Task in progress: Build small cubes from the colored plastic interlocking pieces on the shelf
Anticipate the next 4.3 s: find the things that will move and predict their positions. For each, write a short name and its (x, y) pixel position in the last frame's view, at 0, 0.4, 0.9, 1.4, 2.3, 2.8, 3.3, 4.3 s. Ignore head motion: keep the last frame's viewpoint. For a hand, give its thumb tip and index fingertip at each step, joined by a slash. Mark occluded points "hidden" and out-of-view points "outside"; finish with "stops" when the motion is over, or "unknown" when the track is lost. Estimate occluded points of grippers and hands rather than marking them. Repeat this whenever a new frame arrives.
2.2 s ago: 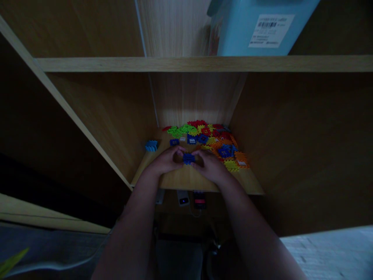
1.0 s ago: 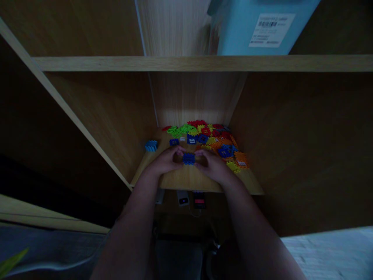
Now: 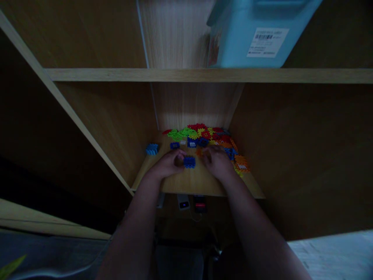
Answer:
dark blue interlocking piece: (202, 142) (202, 142) (198, 141) (192, 162) (192, 162) (192, 162) hidden hidden
right hand: (206, 154)/(202, 152) (204, 144)/(204, 139) (198, 143)/(195, 141) (190, 164)/(188, 163) (191, 166)/(189, 160) (192, 166)/(190, 161) (194, 166)/(191, 164) (194, 166)/(191, 164)

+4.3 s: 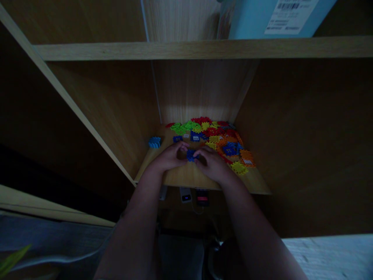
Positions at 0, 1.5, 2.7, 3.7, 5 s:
left hand: (189, 162)/(190, 148) (188, 162)/(190, 149) (188, 161)/(189, 149) (176, 147)/(179, 146) (176, 146)/(178, 146)
right hand: (197, 160)/(194, 158) (197, 160)/(194, 158) (220, 148)/(220, 150) (200, 144)/(197, 142) (195, 144)/(195, 143)

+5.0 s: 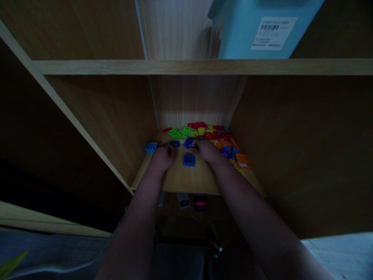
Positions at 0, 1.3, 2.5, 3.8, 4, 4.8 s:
blue piece with white window: (189, 143) (190, 143) (214, 137) stops
right hand: (192, 149)/(192, 147) (191, 149)/(193, 146) (193, 148)/(193, 148) (195, 144)/(193, 144) (195, 141)/(193, 139) (203, 134)/(205, 132)

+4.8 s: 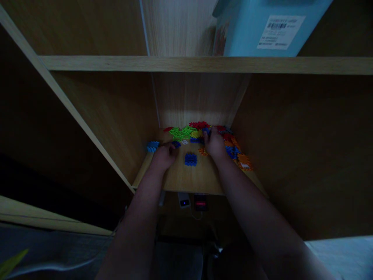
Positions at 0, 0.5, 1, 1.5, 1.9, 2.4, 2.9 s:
dark blue square frame piece: (206, 134) (202, 139) (200, 143) (191, 148) stops
right hand: (205, 133)/(207, 132) (201, 141)/(202, 138) (200, 144)/(202, 142) (199, 144)/(204, 144) (198, 146)/(204, 144) (194, 147)/(196, 144) (192, 150)/(194, 149)

